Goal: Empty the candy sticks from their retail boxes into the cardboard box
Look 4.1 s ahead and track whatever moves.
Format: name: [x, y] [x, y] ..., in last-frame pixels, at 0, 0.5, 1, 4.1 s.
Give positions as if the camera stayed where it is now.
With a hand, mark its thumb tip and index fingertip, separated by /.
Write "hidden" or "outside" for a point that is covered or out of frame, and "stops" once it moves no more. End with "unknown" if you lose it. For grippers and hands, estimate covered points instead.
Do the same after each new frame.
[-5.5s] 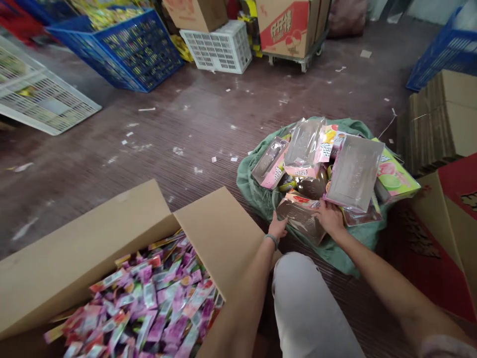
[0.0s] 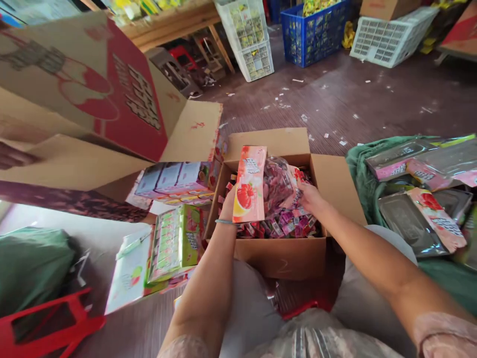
right hand: [292, 177]/[294, 182] [287, 181]/[291, 187] [288, 176]/[290, 182] [427, 193]/[474, 170]

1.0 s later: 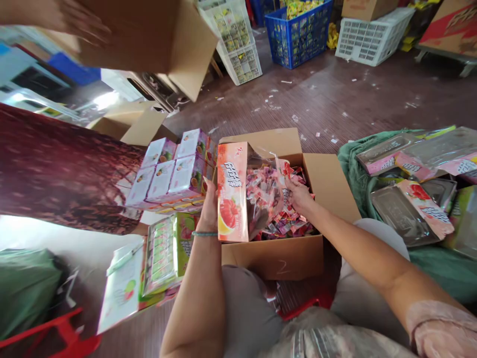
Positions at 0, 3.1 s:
left hand: [211, 174]/[236, 175] [290, 231]/[290, 215]
right hand: [281, 177]/[284, 182] [414, 183]/[455, 159]

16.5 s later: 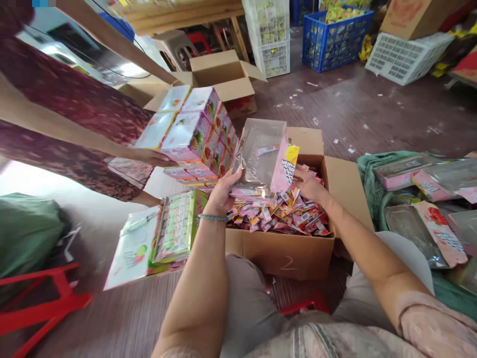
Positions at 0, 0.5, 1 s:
pink and yellow candy box with clear tray: [265, 158] [296, 180] [278, 154]
left hand: [248, 170]/[249, 167] [273, 186]/[276, 172] [254, 172]/[252, 161]

